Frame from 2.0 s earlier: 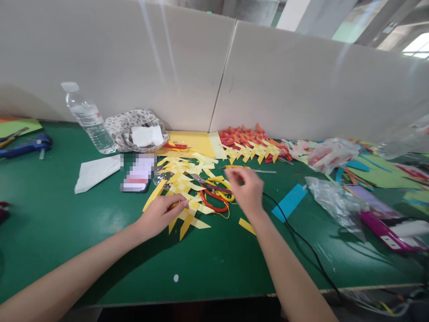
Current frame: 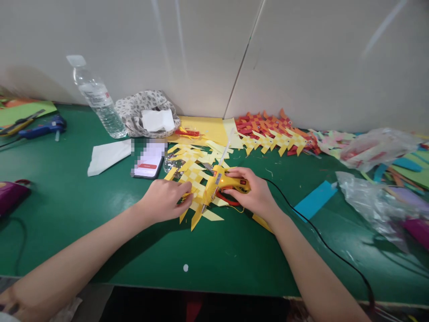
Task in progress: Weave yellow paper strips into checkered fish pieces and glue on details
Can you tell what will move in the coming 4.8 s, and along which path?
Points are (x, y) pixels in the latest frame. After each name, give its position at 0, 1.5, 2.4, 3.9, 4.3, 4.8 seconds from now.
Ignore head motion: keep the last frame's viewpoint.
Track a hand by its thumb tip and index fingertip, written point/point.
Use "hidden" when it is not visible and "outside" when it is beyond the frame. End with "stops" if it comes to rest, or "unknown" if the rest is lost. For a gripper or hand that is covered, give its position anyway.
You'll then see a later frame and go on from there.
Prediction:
yellow thread tassel: (184, 198) hidden (206, 239) (207, 245) stops
left hand: (191, 194)/(184, 194) (204, 232)/(195, 235) (198, 238)/(198, 240) (201, 240)/(205, 229) (199, 240)/(212, 228) (201, 238)/(210, 226)

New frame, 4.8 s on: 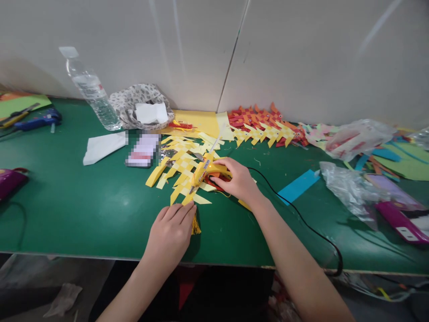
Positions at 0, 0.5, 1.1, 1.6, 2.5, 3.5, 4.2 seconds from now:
right hand: (214, 177)/(212, 163) (217, 176)/(219, 164) (217, 178)/(219, 169) (217, 175)/(223, 166) (216, 175)/(222, 167) stops

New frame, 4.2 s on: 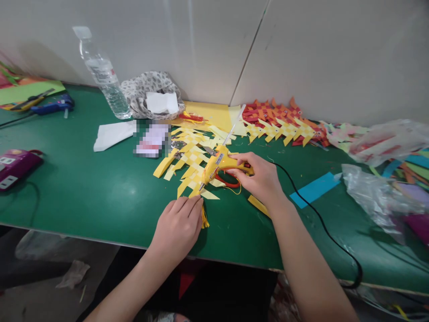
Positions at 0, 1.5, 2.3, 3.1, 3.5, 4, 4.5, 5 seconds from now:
right hand: (229, 170)/(232, 162) (230, 168)/(240, 169) (230, 169)/(238, 170) (230, 170)/(245, 170) (230, 171)/(244, 170) (229, 171)/(240, 172) stops

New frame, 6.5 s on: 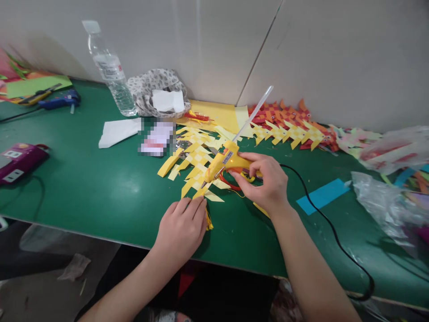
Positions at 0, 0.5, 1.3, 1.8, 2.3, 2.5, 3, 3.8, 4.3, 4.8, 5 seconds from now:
yellow hot glue gun: (228, 159) (233, 155) (293, 141) (266, 136) (276, 135) (280, 133) (260, 138) (262, 151) stops
yellow-handled scissors: hidden hidden (245, 165) (245, 165) (245, 165) (245, 165) (245, 165) (236, 163) stops
bundle of yellow paper strips: (170, 162) (170, 162) (170, 162) (170, 162) (170, 162) (167, 169) (178, 153) (171, 154) stops
left hand: (206, 212)/(208, 200) (206, 216)/(209, 207) (216, 213)/(215, 210) (257, 170)/(259, 163) (236, 168)/(240, 169) (191, 147)/(193, 149) (191, 168)/(187, 178) (179, 193)/(176, 191) (182, 168)/(168, 176) stops
right hand: (235, 173)/(251, 178) (239, 168)/(256, 169) (288, 146)/(313, 154) (256, 155)/(269, 152) (268, 154)/(294, 150) (273, 151)/(299, 150) (265, 150)/(278, 151) (249, 173)/(250, 172) (247, 152)/(246, 156) (216, 199)/(221, 200) (217, 200)/(218, 205)

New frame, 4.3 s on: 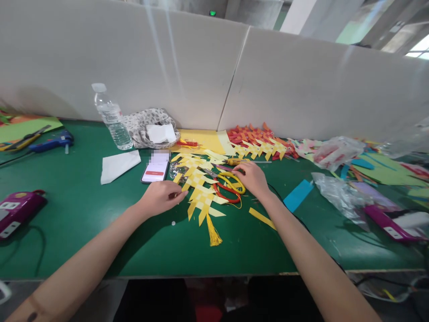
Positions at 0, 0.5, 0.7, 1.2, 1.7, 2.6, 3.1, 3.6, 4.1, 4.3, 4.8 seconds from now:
yellow checkered woven paper fish: (197, 183) (197, 183) (197, 186) (208, 193) (214, 192) (217, 194) (220, 203) (224, 215) (218, 220) stops
yellow thread tassel: (214, 233) (214, 233) (214, 233) (214, 233) (214, 233) (214, 233) (214, 233) (214, 233) (274, 226) (276, 226) (269, 214)
bundle of yellow paper strips: (177, 180) (178, 180) (178, 180) (178, 201) (178, 200) hidden hidden (171, 181) stops
small clear bag of googly eyes: (179, 171) (179, 171) (179, 171) (179, 171) (179, 171) (182, 173) (189, 171) stops
left hand: (186, 192)/(174, 202) (186, 191)/(174, 200) (185, 191)/(175, 200) (182, 187)/(171, 198) (184, 186)/(182, 185) (182, 181)/(182, 178) (191, 171)/(187, 169) (197, 216)/(197, 208) (192, 234)/(197, 209) (191, 236)/(201, 209) (191, 237)/(202, 211)
right hand: (234, 170)/(234, 173) (219, 215)/(223, 215) (219, 215)/(221, 220) (240, 224)/(244, 229) (252, 215)/(256, 219) (259, 220)/(260, 222) (266, 215)/(264, 217) (263, 203)/(260, 208) (267, 226)/(270, 219) (276, 226)/(278, 224) (277, 209)/(274, 212)

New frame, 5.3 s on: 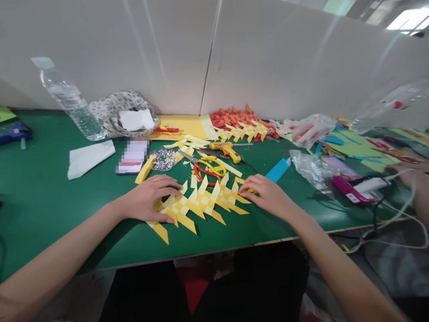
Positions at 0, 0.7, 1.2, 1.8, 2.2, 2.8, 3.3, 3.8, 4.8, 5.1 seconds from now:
yellow checkered woven paper fish: (199, 202) (199, 202) (199, 201) (200, 200) (208, 208) (205, 208) (203, 205) stops
yellow thread tassel: (247, 191) (244, 193) (243, 193) (248, 191) (255, 188) hidden hidden hidden hidden hidden
left hand: (171, 221)/(182, 196) (171, 221)/(181, 196) (171, 221)/(181, 196) (169, 215)/(180, 186) (171, 216)/(181, 185) (170, 215)/(180, 182) (168, 211)/(178, 181) (168, 184)/(168, 189) (165, 182)/(166, 185) (177, 176)/(185, 170)
right hand: (241, 193)/(240, 194) (239, 192)/(239, 195) (238, 193)/(238, 195) (243, 198)/(255, 198) (253, 196)/(265, 195) (220, 177)/(225, 181) (225, 170)/(228, 174) (224, 177)/(224, 181) (225, 178)/(227, 182) (220, 175)/(224, 178)

